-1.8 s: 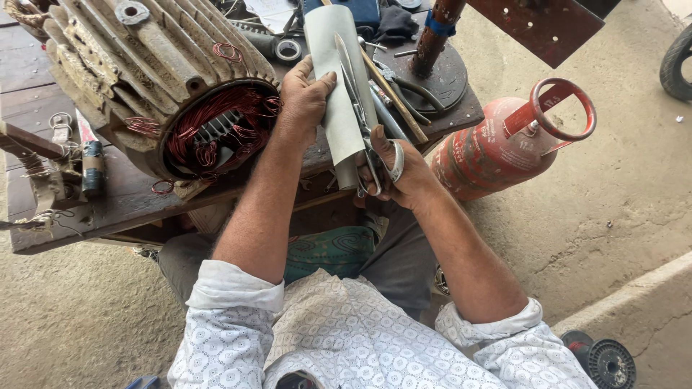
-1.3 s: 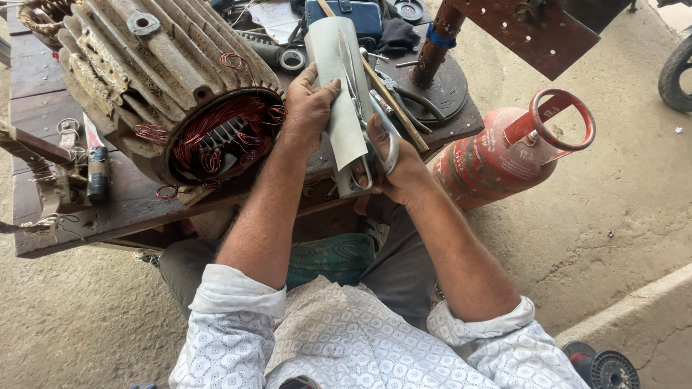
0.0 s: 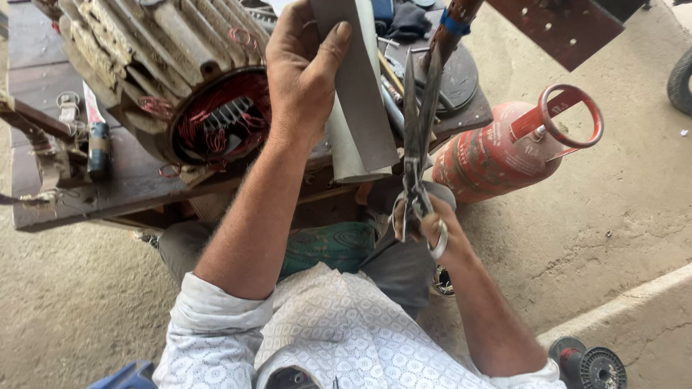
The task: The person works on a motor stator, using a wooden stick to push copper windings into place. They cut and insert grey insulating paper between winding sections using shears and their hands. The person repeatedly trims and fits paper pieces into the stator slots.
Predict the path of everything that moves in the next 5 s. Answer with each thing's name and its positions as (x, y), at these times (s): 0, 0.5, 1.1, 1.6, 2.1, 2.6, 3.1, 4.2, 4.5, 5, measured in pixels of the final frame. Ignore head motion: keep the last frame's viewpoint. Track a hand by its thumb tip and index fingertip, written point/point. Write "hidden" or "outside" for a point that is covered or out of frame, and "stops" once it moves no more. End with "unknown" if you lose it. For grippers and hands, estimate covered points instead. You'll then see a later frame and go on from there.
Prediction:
large metal shears: (414, 173) (392, 222) (362, 213) (351, 191) (356, 193) (352, 198) (367, 198) (398, 92) stops
roll of grey insulating paper: (350, 119) (350, 119) (350, 119) (350, 119) (350, 119) (350, 119) (350, 119) (350, 119) (326, 114) (338, 46)
grey insulating paper strip: (359, 81) (352, 113) (250, 81) (287, 134) (299, 133) (290, 135) (268, 139) (225, 263) (134, 308) (140, 185)
short grey insulating paper piece: hidden hidden hidden hidden hidden hidden (355, 106) (281, 187) (138, 202) (121, 127)
left hand: (344, 32)/(337, 10) (334, 53)/(329, 40) (292, 89)/(282, 86) (322, 130)/(324, 129) (335, 132)/(334, 129) (332, 130)/(352, 128) (323, 133)/(333, 123) (266, 244)/(265, 239) (163, 256)/(160, 262) (156, 173)/(144, 172)
right hand: (441, 224)/(399, 209) (404, 287)/(387, 249) (367, 268)/(354, 247) (352, 253)/(350, 235) (359, 251)/(352, 243) (359, 249)/(345, 250) (374, 252)/(365, 253) (341, 187)/(347, 168) (315, 187)/(325, 160) (366, 97)/(365, 90)

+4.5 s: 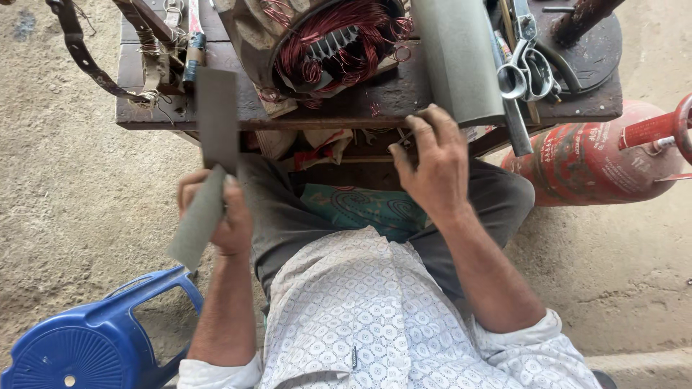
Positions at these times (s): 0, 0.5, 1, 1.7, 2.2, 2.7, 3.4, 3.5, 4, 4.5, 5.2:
roll of grey insulating paper: (460, 52) outside outside stops
grey insulating paper strip: (199, 219) (221, 102) (183, 102) outside outside outside outside outside outside outside (154, 105)
short grey insulating paper piece: (217, 119) (213, 38) (219, 36) (213, 29) stops
motor stator with copper windings: (314, 35) (314, 35) (314, 35) (314, 35) outside outside (466, 83) (464, 80) (389, 15) outside (322, 68)
left hand: (232, 178)/(228, 182) (238, 94)/(227, 90) (227, 80)/(218, 71) outside outside outside outside outside outside outside (190, 84)/(206, 52)
right hand: (393, 144)/(413, 117) (475, 54)/(477, 45) (432, 52)/(434, 40) (384, 59)/outside (356, 56)/outside (424, 117)/(489, 65) (598, 135)/(598, 111) (595, 125)/(599, 105) (567, 33)/(538, 18) (419, 63)/outside (380, 123)/(380, 84)

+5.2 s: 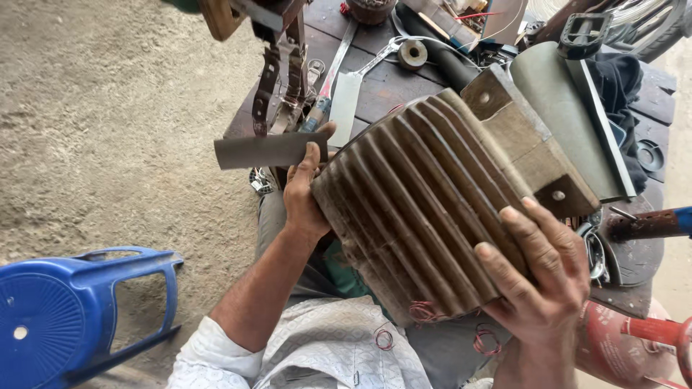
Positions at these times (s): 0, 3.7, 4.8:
grey insulating paper strip: (270, 150) (269, 123) (363, 293)
left hand: (309, 148)/(332, 127) (333, 138)/(335, 123) (360, 316)/(361, 312)

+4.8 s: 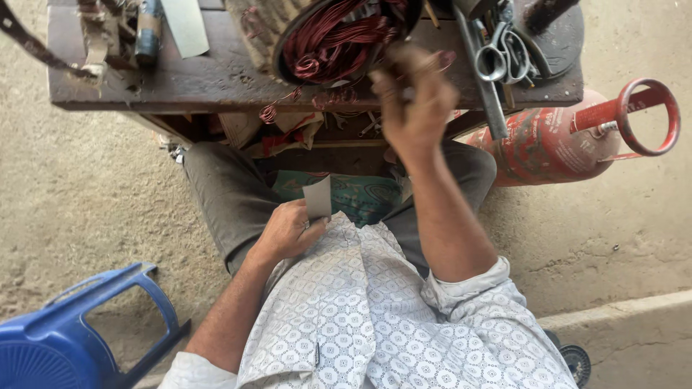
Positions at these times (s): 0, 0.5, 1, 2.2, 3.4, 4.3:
grey insulating paper strip: (318, 200) (334, 182) (331, 188) (346, 145) (338, 116) (337, 117)
left hand: (324, 222)/(325, 219) (328, 210)/(325, 211) (325, 222)/(321, 223) (341, 108)/(338, 102) (326, 132)/(313, 123) (319, 133)/(316, 111)
right hand: (377, 67)/(395, 48) (349, 106)/(368, 89) (399, 82)/(387, 95) (357, 114)/(355, 114) (356, 82)/(354, 87) (368, 107)/(354, 70)

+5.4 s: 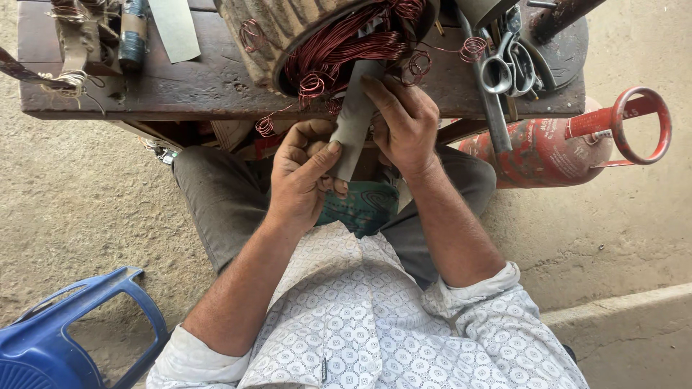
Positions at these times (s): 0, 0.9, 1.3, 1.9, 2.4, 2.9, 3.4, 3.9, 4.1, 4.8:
grey insulating paper strip: (355, 119) (314, 112) (296, 115) (283, 99) (284, 92) (305, 99) (312, 97) (347, 73) stops
motor stator with copper windings: (327, 38) (327, 38) (327, 38) (327, 38) (327, 38) (327, 38) (321, 24) (326, 17) (325, 22) (324, 31)
left hand: (333, 144)/(328, 128) (298, 130)/(278, 104) (320, 130)/(317, 127) (301, 101)/(307, 105) (292, 105)/(295, 103) (278, 95)/(272, 102) (280, 92)/(268, 102) (278, 86)/(267, 94) (278, 82)/(267, 94) (300, 98)/(261, 94)
right hand: (383, 111)/(368, 78) (364, 98)/(348, 77) (346, 99)/(338, 80) (349, 106)/(337, 86) (337, 98)/(336, 91) (341, 81)/(344, 87) (340, 85)/(334, 108) (343, 79)/(335, 99) (341, 77)/(332, 97) (336, 73)/(335, 99)

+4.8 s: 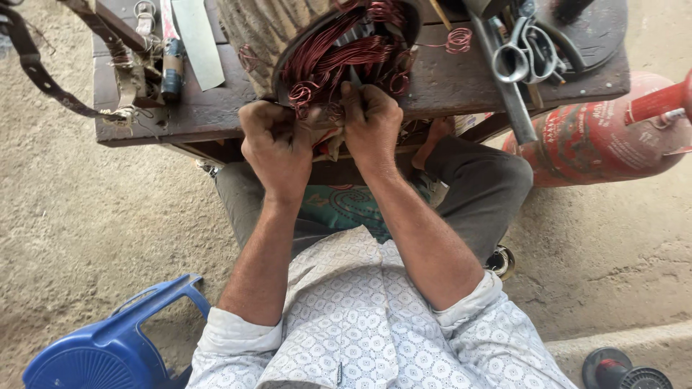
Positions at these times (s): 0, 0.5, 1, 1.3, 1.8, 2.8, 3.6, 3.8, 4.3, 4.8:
large metal shears: (520, 39) (520, 39) (520, 39) (520, 39) (520, 39) (533, 54) (372, 189) (371, 178) (357, 167) (362, 168)
grey insulating paper strip: (353, 80) (352, 83) (353, 77) (352, 79) (318, 113) (292, 108) (289, 109) stops
left hand: (312, 110)/(274, 111) (295, 110)/(239, 76) (309, 101)/(239, 64) (307, 99)/(241, 69) (279, 128)/(265, 117) (292, 121)/(285, 131) (284, 118)/(287, 125) (285, 121)/(289, 118) (289, 125)/(301, 127) (292, 128)/(306, 133)
right hand: (346, 82)/(348, 107) (349, 87)/(352, 102) (347, 85)/(350, 99) (345, 86)/(348, 96) (388, 128)/(390, 125) (519, 74)/(537, 71) (394, 235)/(401, 221) (389, 224)/(394, 206) (377, 208)/(383, 199) (384, 209)/(385, 198)

